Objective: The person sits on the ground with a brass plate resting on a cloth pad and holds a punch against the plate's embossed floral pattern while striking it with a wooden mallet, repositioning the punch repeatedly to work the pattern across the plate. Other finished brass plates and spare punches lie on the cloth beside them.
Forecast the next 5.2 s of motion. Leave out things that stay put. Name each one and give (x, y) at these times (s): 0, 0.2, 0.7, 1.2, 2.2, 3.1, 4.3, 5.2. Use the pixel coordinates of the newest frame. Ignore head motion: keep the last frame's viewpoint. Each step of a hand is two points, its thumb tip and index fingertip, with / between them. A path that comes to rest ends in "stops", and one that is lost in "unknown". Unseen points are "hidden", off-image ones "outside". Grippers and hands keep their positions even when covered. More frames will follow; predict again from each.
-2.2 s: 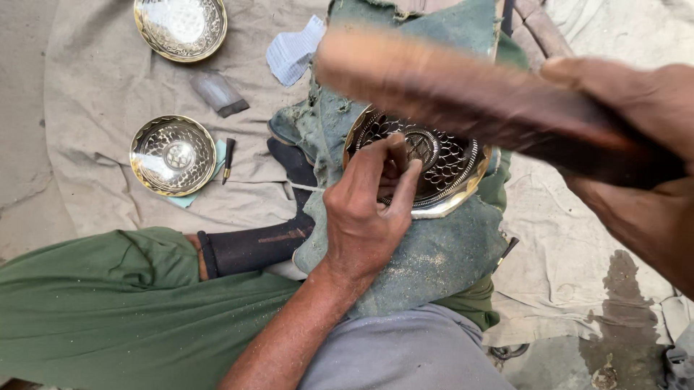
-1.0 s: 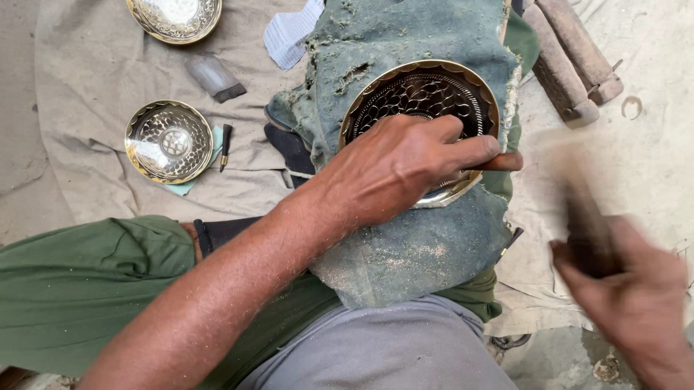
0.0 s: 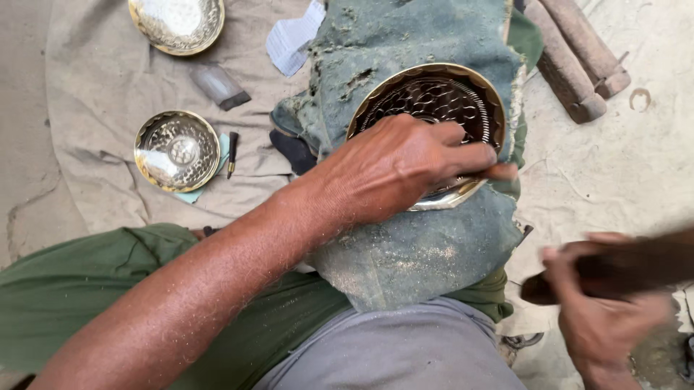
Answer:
dark wooden mallet stick: (629, 268) (560, 188) (535, 123) (512, 110) (589, 231) (612, 310) (522, 129) (623, 217)
rusty brown punch: (491, 172) (480, 159) (427, 142) (401, 145) (492, 179) (488, 200) (420, 146) (452, 155)
left hand: (458, 163)/(500, 158) (450, 157)/(490, 142) (431, 163)/(422, 127) (425, 163)/(410, 134) (471, 176)/(494, 167) (488, 208)/(479, 193) (423, 165)/(413, 125) (430, 179)/(449, 136)
right hand: (546, 251)/(579, 244) (560, 237)/(606, 198) (573, 164)/(590, 128) (566, 166)/(590, 122) (546, 275)/(569, 263) (536, 279)/(553, 279) (564, 167)/(556, 113) (563, 222)/(590, 174)

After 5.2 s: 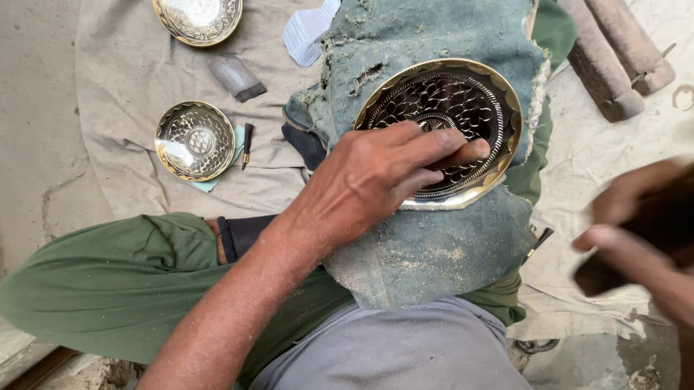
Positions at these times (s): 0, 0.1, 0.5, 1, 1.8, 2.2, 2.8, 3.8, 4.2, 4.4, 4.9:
dark wooden mallet stick: (651, 227) (629, 153) (563, 208) (551, 131) (506, 93) (512, 132) (516, 124) (565, 128) (576, 116) (651, 70) (672, 62)
rusty brown punch: (463, 155) (471, 159) (476, 171) (438, 141) (375, 153) (372, 153) (383, 155) (416, 141) (427, 135) (427, 135) (390, 150)
left hand: (439, 179)/(461, 135) (443, 180)/(473, 139) (443, 171)/(474, 152) (430, 168)/(435, 124) (403, 160)/(378, 155) (404, 159)/(375, 162) (411, 161)/(387, 157) (428, 160)/(412, 125) (435, 162)/(426, 114) (433, 162)/(425, 115) (414, 159)/(390, 135)
right hand: (583, 229)/(617, 179) (556, 239)/(591, 193) (551, 253)/(592, 214) (590, 192)/(604, 129) (564, 127)/(566, 55) (581, 137)/(578, 64) (579, 122)/(563, 74) (625, 162)/(608, 120) (634, 159)/(637, 125) (622, 156)/(625, 125) (603, 131)/(581, 75)

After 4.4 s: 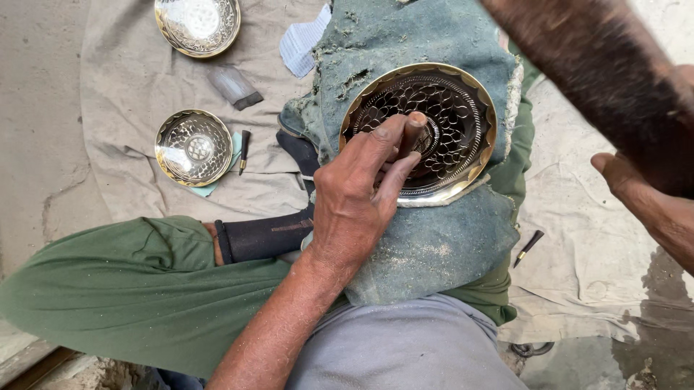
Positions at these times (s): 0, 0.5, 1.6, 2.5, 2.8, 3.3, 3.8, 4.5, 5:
dark wooden mallet stick: (607, 70) (602, 57) (686, 48) (511, 302) (511, 302) (505, 290) (594, 218) (585, 253) (592, 242)
rusty brown punch: (411, 134) (376, 149) (403, 137) (403, 201) (407, 194) (391, 178) (457, 151) (485, 184) (480, 182)
left hand: (417, 160)/(408, 116) (399, 158)/(376, 135) (415, 159)/(396, 129) (385, 218)/(390, 186) (386, 212)/(387, 186) (402, 207)/(394, 168) (442, 184)/(458, 136) (469, 177)/(498, 174) (452, 171)/(486, 169)
right hand: (596, 154)/(598, 125) (571, 128)/(549, 78) (611, 122)/(634, 79) (505, 226)/(523, 205) (467, 160)/(497, 114) (494, 243)/(512, 200) (535, 280)/(549, 219) (517, 281)/(538, 276) (528, 271)/(546, 270)

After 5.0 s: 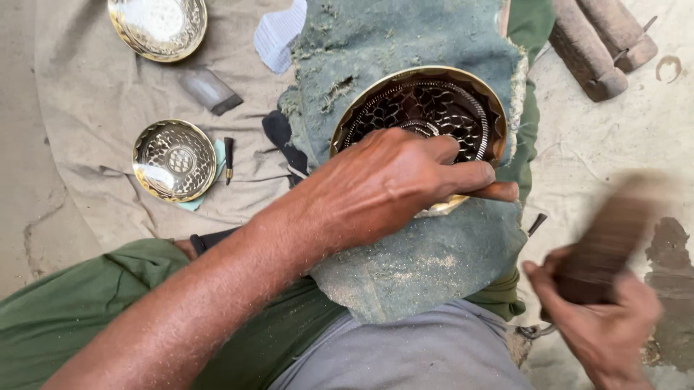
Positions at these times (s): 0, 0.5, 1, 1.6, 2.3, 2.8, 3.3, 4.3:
dark wooden mallet stick: (609, 244) (569, 149) (540, 119) (626, 40) (614, 219) (614, 246) (671, 117) (523, 132)
rusty brown punch: (488, 192) (445, 155) (397, 151) (413, 153) (488, 181) (490, 193) (453, 147) (395, 156)
left hand: (457, 181)/(493, 176) (435, 179)/(440, 138) (417, 171)/(398, 135) (425, 176)/(404, 142) (466, 183)/(500, 164) (471, 190)/(493, 177) (431, 175)/(442, 132) (417, 167)/(392, 139)
right hand: (538, 269)/(557, 267) (579, 206)/(600, 183) (569, 165)/(594, 124) (597, 143)/(627, 99) (536, 270)/(557, 246) (532, 266)/(552, 254) (586, 208)/(608, 182) (601, 156)/(595, 92)

